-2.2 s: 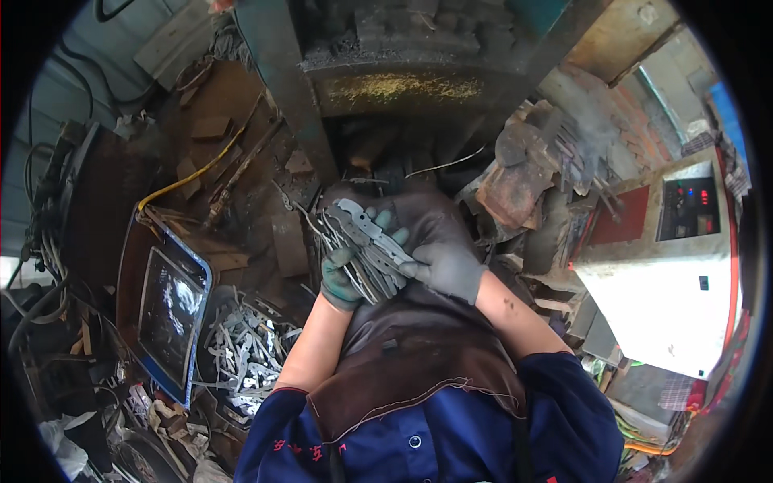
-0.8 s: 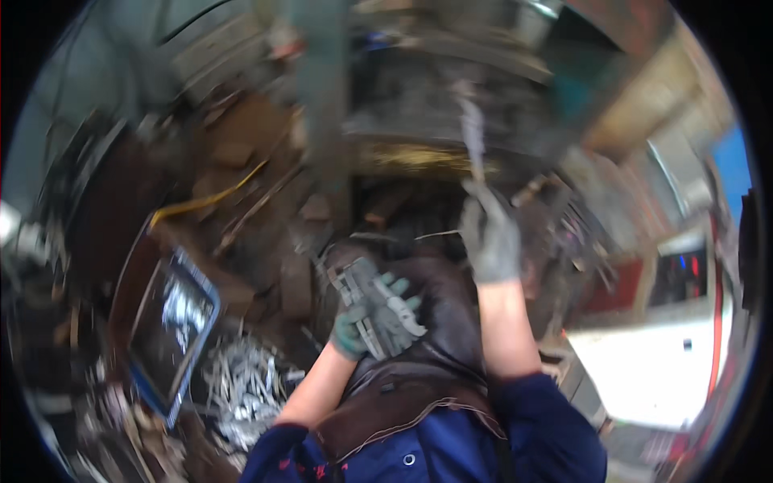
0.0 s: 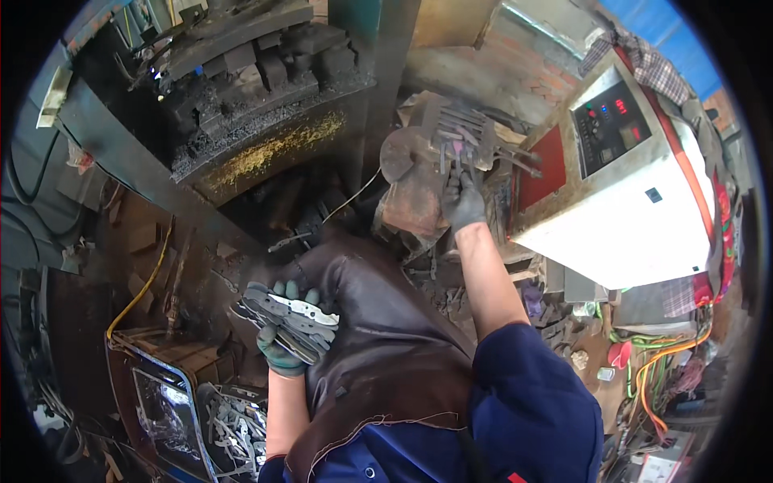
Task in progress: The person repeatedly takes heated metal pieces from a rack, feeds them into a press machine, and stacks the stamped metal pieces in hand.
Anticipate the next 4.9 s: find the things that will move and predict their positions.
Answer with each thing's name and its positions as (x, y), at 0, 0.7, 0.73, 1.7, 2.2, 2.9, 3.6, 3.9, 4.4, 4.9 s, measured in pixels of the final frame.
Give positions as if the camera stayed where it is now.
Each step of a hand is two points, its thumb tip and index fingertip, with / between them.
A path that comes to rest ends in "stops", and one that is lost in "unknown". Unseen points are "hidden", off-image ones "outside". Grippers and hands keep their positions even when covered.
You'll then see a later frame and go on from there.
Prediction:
forged metal piece: (458, 157) (251, 78) (250, 78) hidden hidden hidden (260, 69) (236, 142) hidden hidden
flat metal blank: hidden hidden hidden (307, 294) (302, 295) (454, 178) hidden hidden hidden hidden
forged metal piece: hidden hidden hidden hidden hidden hidden hidden hidden (464, 149) (446, 158)
left hand: (272, 330)/(281, 283) (275, 331)/(287, 285) (275, 332)/(287, 286) (278, 336)/(302, 282) (277, 330)/(289, 279) (274, 330)/(288, 280) (278, 329)/(293, 279) (272, 326)/(292, 277) (272, 340)/(282, 288) (276, 333)/(286, 282)
right hand: (463, 170)/(457, 172) (255, 88)/(255, 90) (253, 87)/(253, 91) (285, 258)/(293, 261) (335, 308)/(339, 297) (456, 200)/(450, 201) (267, 80)/(261, 98) (260, 203)/(258, 199) (442, 187)/(438, 192) (455, 188)/(443, 191)

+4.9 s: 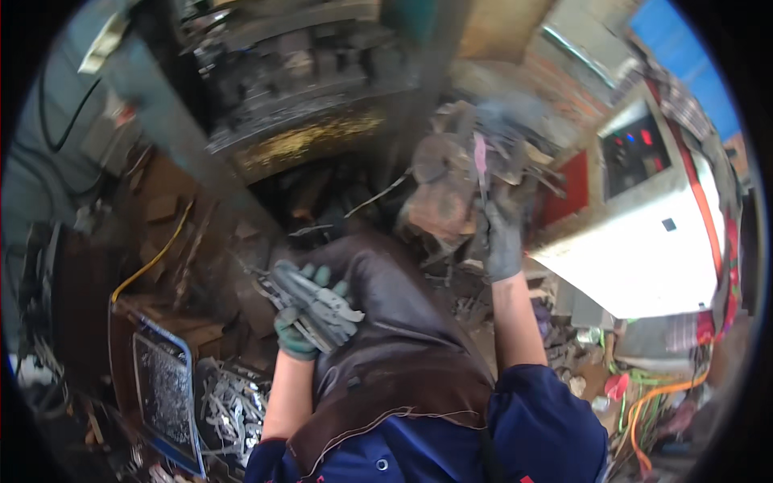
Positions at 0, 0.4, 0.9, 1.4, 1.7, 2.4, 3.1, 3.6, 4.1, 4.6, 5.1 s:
bundle of flat metal blanks: (310, 305) (312, 306) (312, 303) (312, 311) (306, 306) (314, 305) (316, 301) (326, 295) (312, 301) (314, 303) (308, 304)
forged metal piece: (481, 167) (305, 63) hidden hidden hidden hidden hidden (154, 229) hidden hidden hidden
flat metal blank: hidden hidden hidden (327, 301) (335, 295) (483, 188) hidden hidden hidden hidden hidden
forged metal piece: hidden hidden hidden hidden hidden hidden hidden hidden (493, 164) (338, 81) (306, 70)
left hand: (294, 313)/(311, 266) (301, 313)/(318, 267) (297, 308)/(321, 263) (299, 315)/(327, 265) (297, 314)/(327, 268) (297, 313)/(325, 279) (302, 313)/(331, 271) (312, 298)/(343, 266) (296, 312)/(322, 274) stops
right hand: (485, 197)/(473, 199) (318, 74)/(313, 81) (340, 141)/(340, 159) (309, 269)/(325, 263) (324, 245)/(339, 258) (491, 227)/(486, 220) (361, 88)/(353, 106) (249, 230)/(236, 194) (473, 167)/(467, 173) (367, 116)/(355, 122) (322, 78)/(316, 102)

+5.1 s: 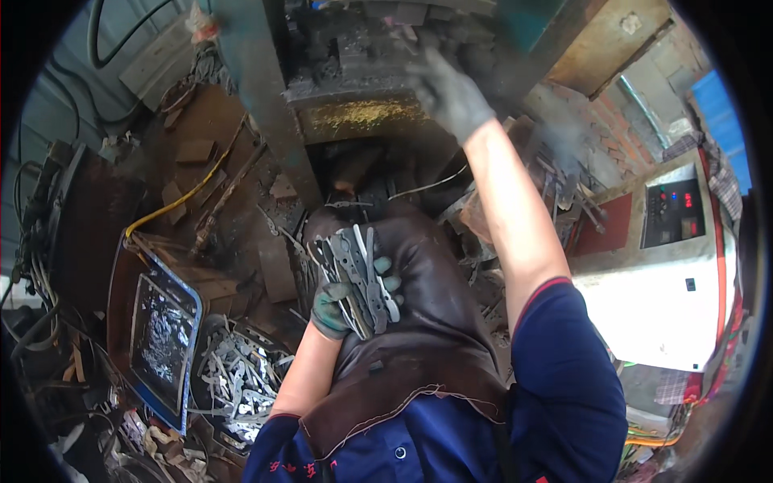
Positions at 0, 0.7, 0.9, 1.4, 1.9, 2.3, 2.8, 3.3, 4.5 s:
forged metal piece: (411, 42) hidden hidden hidden (396, 54) (114, 307) hidden hidden hidden
flat metal blank: hidden (462, 175) (523, 213) hidden hidden hidden hidden hidden hidden
forged metal piece: hidden hidden hidden hidden hidden hidden (543, 188) (437, 50) hidden
right hand: (426, 55)/(411, 76) (500, 220)/(489, 219) (523, 233)/(515, 227) (510, 174)/(501, 175) (420, 85)/(413, 94) (386, 188)/(372, 162) (540, 203)/(535, 204) (454, 89)/(450, 97) (535, 230)/(523, 222)

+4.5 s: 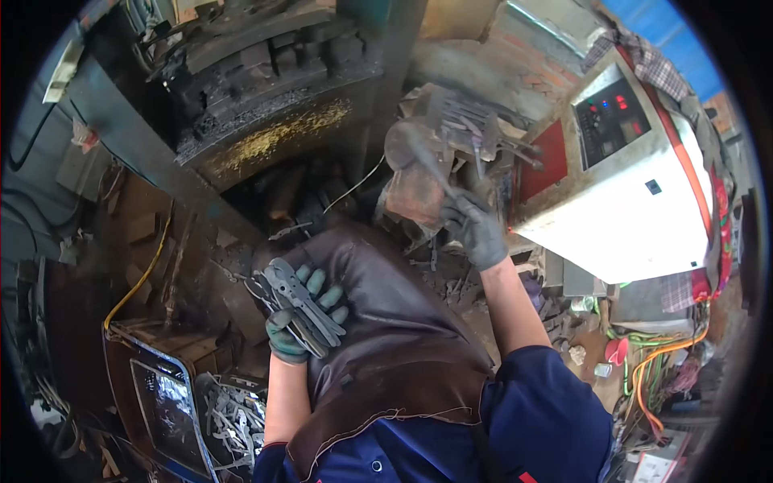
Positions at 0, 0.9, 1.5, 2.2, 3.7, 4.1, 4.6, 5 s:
flat metal blank: hidden hidden hidden hidden (298, 298) (347, 218) (461, 152) hidden
left hand: (287, 316)/(310, 268) (290, 314)/(313, 265) (295, 302)/(318, 259) (287, 314)/(304, 266) (283, 315)/(302, 263) (275, 317)/(287, 265) unknown
right hand: (459, 195)/(445, 191) (355, 97)/(347, 111) (202, 259)/(189, 207) (477, 172)/(471, 175) (326, 267)/(340, 271) (386, 259)/(386, 272) (480, 162)/(466, 175) (313, 80)/(309, 102)

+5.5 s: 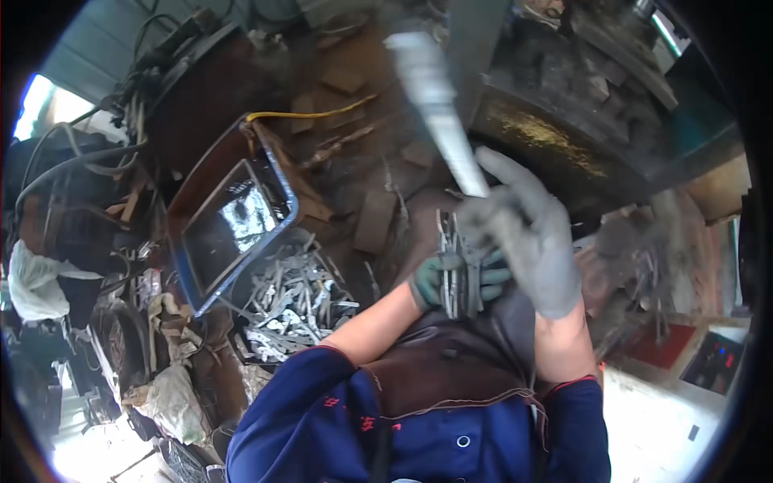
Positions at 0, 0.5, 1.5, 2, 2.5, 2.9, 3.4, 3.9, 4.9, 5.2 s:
bundle of flat metal blanks: (460, 264) (451, 265) (447, 265) (444, 263) (443, 262) (451, 265) (449, 264) (441, 266) (448, 265) (452, 267)
forged metal piece: hidden (631, 267) (578, 74) hidden hidden hidden hidden (584, 118) hidden hidden
flat metal blank: (463, 261) (461, 262) (457, 259) (453, 257) (507, 243) (604, 283) hidden hidden hidden hidden
forged metal piece: hidden hidden hidden hidden hidden hidden hidden hidden (617, 274) (605, 129)
left hand: (454, 257)/(489, 237) (441, 262)/(476, 235) (442, 265)/(475, 237) (441, 264)/(474, 231) (436, 262)/(469, 232) (441, 265)/(474, 233) (442, 268)/(474, 234) stops
right hand: (499, 203)/(492, 168) (612, 258)/(607, 255) (585, 86)/(570, 90) (478, 289)/(484, 299) (539, 272)/(531, 271) (600, 295)/(603, 283) (611, 232)/(601, 225) (584, 161)/(576, 153) (611, 290)/(604, 283) (608, 171)/(595, 172)

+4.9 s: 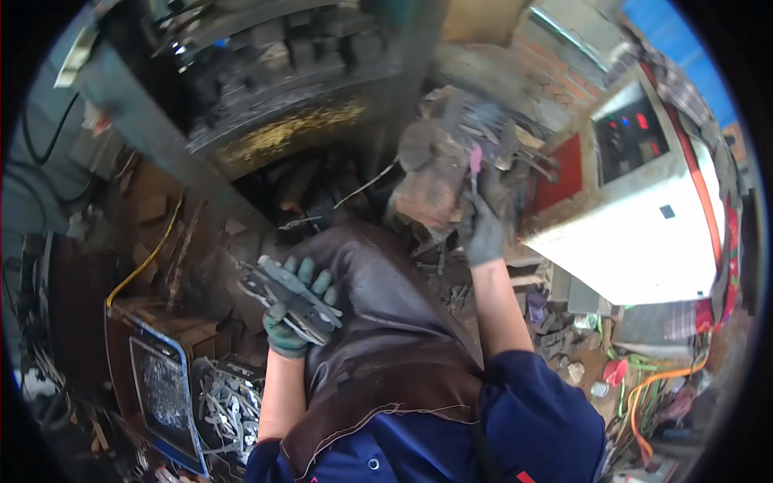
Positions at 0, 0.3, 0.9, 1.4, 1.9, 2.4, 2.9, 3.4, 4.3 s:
forged metal piece: (475, 171) (331, 72) hidden hidden hidden hidden (294, 46) (93, 365) hidden
flat metal blank: hidden hidden hidden (310, 272) (487, 168) (483, 167) hidden hidden hidden
left hand: (284, 307)/(298, 257) (292, 303)/(305, 256) (284, 303)/(301, 253) (291, 303)/(310, 255) (290, 301)/(304, 253) (290, 301)/(305, 253) (292, 301)/(306, 253) (294, 298)/(315, 253) (293, 300)/(307, 254)
right hand: (480, 189)/(468, 188) (360, 105)/(352, 116) (329, 114)/(325, 131) (329, 278)/(341, 275) (485, 185)/(483, 184) (485, 175)/(476, 177) (292, 57)/(288, 69) (251, 259)/(236, 223) (417, 135)/(404, 139)

